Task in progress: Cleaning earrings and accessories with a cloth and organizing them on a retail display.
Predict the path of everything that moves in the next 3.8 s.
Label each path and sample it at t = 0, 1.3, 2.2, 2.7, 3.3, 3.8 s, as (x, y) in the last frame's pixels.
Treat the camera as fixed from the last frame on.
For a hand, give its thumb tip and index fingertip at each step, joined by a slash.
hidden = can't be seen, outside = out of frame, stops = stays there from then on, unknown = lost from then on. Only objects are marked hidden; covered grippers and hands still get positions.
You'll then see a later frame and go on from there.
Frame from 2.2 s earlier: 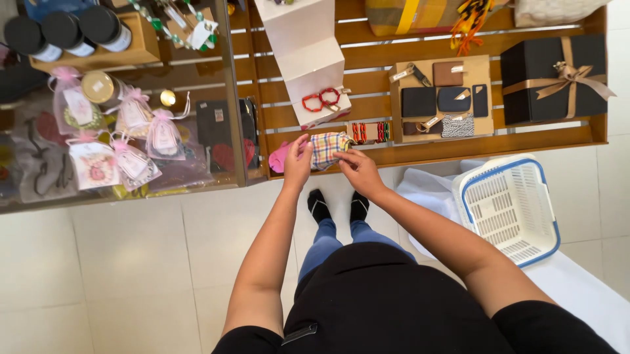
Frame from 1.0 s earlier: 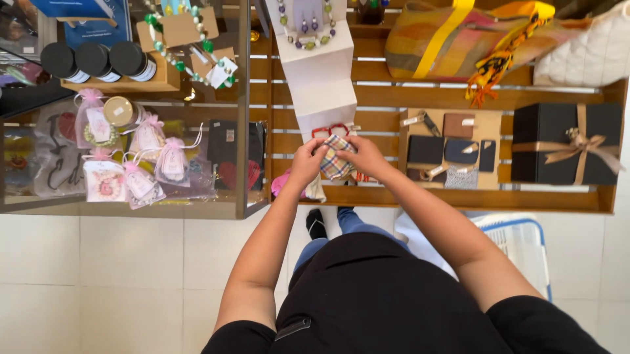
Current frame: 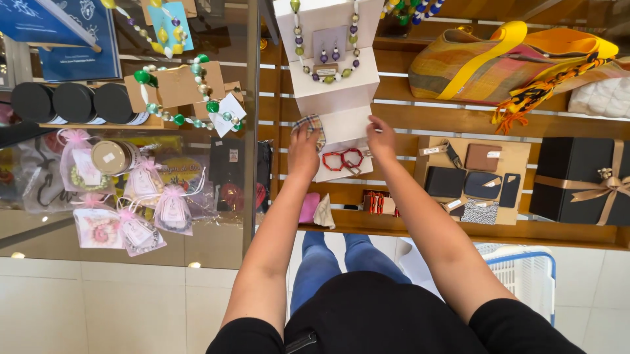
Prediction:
plaid cloth: (309, 128) (337, 125) (322, 123) (366, 110) (301, 101) (321, 101)
left hand: (312, 147)/(319, 131) (334, 143)/(349, 135) (322, 142)/(331, 129) (358, 124)/(372, 111) (307, 115)/(316, 107) (321, 116)/(331, 101)
right hand: (370, 125)/(370, 117) (369, 126)/(369, 121) (384, 123)/(383, 121) (388, 113)/(377, 115) (352, 102)/(343, 104) (368, 111)/(367, 112)

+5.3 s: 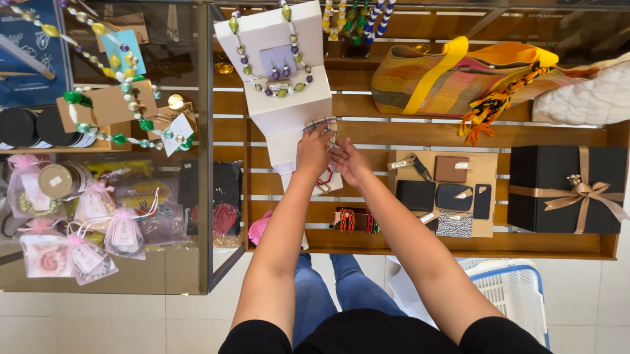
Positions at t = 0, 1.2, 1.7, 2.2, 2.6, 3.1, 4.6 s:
plaid cloth: (323, 129) (325, 141) (285, 176) (312, 170) (328, 171) (315, 205) (339, 254)
left hand: (325, 151)/(333, 133) (326, 160)/(336, 147) (288, 192)/(293, 177) (313, 184)/(316, 172) (322, 186)/(330, 177) (306, 219)/(315, 216) (300, 252)/(302, 248)
right hand: (349, 136)/(337, 139) (352, 146)/(342, 148) (352, 150)/(344, 152) (349, 146)/(339, 148) (348, 153)/(340, 157) (319, 214)/(326, 207) (333, 257)/(330, 250)

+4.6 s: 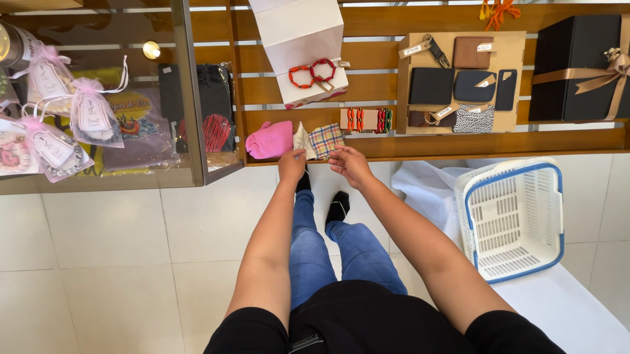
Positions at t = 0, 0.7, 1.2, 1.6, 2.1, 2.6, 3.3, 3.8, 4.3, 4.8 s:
cream cloth: (302, 141) (352, 162) (388, 209) (393, 187) (373, 149) (329, 135) (334, 139) (346, 113) (354, 108) (353, 106)
rose-gold T-bar bracelet stand: (368, 120) (368, 120) (368, 120) (368, 120) (368, 120) (368, 120) (368, 120) (368, 120) (368, 120) (377, 103)
green and dark beaded bracelets: (384, 120) (384, 120) (384, 120) (384, 120) (384, 120) (384, 120) (384, 120) (384, 120) (395, 106) (392, 101)
left hand: (304, 156)/(305, 152) (340, 179)/(342, 176) (374, 209)/(380, 181) (373, 191)/(362, 164) (379, 153)/(375, 134) (331, 135)/(328, 123) (336, 141)/(334, 130) (349, 112)/(343, 107) (355, 104)/(349, 102) (356, 99)/(349, 97)
right hand: (339, 150)/(336, 145) (349, 161)/(353, 148) (395, 207)/(393, 191) (401, 184)/(405, 173) (369, 166)/(371, 142) (387, 163)/(388, 154) (394, 146)/(396, 141) (407, 116)/(413, 113) (400, 112)/(403, 107) (397, 109)/(399, 102)

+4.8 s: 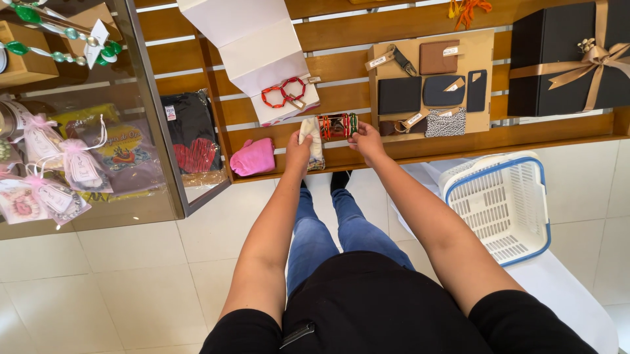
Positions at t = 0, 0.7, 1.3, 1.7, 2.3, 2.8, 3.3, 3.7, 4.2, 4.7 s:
plaid cloth: (317, 164) (317, 164) (317, 164) (317, 164) (317, 164) (317, 164) (304, 160) stops
cream cloth: (310, 138) (295, 136) (310, 117) (288, 116) (298, 120) (298, 161) (246, 158) (242, 164) (234, 177) (229, 178)
red-orange beaded bracelets: (328, 128) (328, 128) (328, 128) (322, 128) (315, 128) (300, 133) (261, 156) (255, 166) (247, 171) (247, 171)
green and dark beaded bracelets: (350, 125) (354, 124) (356, 122) (364, 123) (363, 131) (368, 141) (324, 163) (291, 167) (278, 169) (282, 165)
left hand: (311, 134)/(306, 130) (292, 136)/(284, 132) (305, 126)/(301, 108) (302, 126)/(298, 118) (324, 132)/(304, 120) (304, 138)/(300, 141) (260, 161)/(259, 165) (253, 169)/(251, 169) (252, 185)/(238, 171) (242, 189)/(235, 173)
right hand: (354, 133)/(358, 123) (352, 125)/(363, 116) (348, 127)/(358, 113) (359, 125)/(367, 112) (356, 129)/(362, 123) (360, 141)/(365, 134) (313, 170)/(312, 155) (278, 176)/(280, 161) (267, 174)/(266, 162) (267, 189)/(262, 174)

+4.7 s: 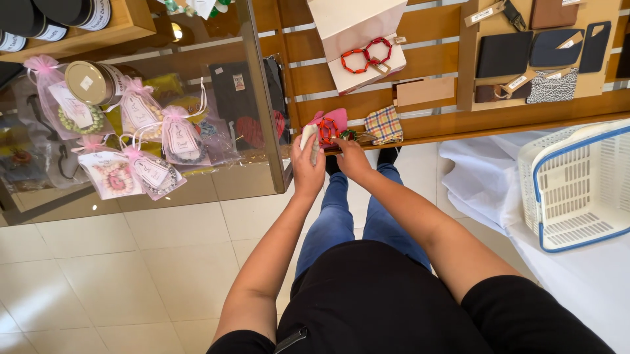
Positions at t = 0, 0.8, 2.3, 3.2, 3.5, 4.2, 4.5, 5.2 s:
cream cloth: (309, 139) (331, 109) (366, 103) (433, 164) (422, 153) (375, 133) (395, 133) (423, 174)
rose-gold T-bar bracelet stand: (424, 91) (424, 91) (439, 77) (489, 105) (470, 78) (438, 165) (442, 156) (520, 124)
left hand: (323, 150)/(315, 134) (341, 122)/(339, 105) (372, 97)/(368, 91) (448, 127)/(436, 148) (425, 102)/(417, 132) (387, 145)/(387, 142) (397, 146)/(399, 154) (429, 166)/(425, 165)
right hand: (339, 155)/(333, 138) (410, 115)/(414, 109) (441, 75)/(439, 72) (623, 56)/(533, 51) (485, 104)/(478, 73) (435, 137)/(443, 116) (451, 144)/(466, 119) (484, 137)/(471, 128)

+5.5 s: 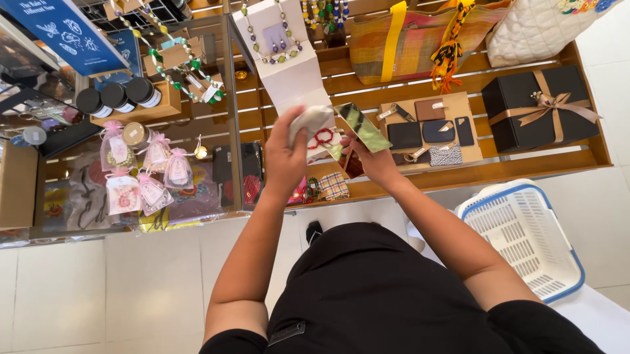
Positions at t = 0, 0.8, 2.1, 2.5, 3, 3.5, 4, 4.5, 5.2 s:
cream cloth: (310, 123) (383, 138) (336, 121) (320, 110) (342, 160) (344, 156) (345, 156) (344, 147) (347, 158)
rose-gold T-bar bracelet stand: (362, 131) (331, 124) (364, 139) (362, 123) (359, 115) (370, 117) (364, 117) (377, 109) (369, 112)
left hand: (306, 130)/(305, 105) (367, 138)/(386, 136) (314, 119)/(335, 120) (305, 112)/(322, 103) (334, 142)/(337, 130) (339, 140)/(339, 128) (344, 140)/(344, 124) (338, 145)/(340, 131) (339, 139)/(342, 132)
right hand: (354, 141)/(348, 132) (351, 146)/(348, 150) (362, 146)/(352, 143) (360, 136)/(351, 133) (344, 129)/(341, 129) (359, 128)/(356, 121) (353, 130)/(351, 124) (377, 118)/(365, 119) (363, 112)/(343, 111)

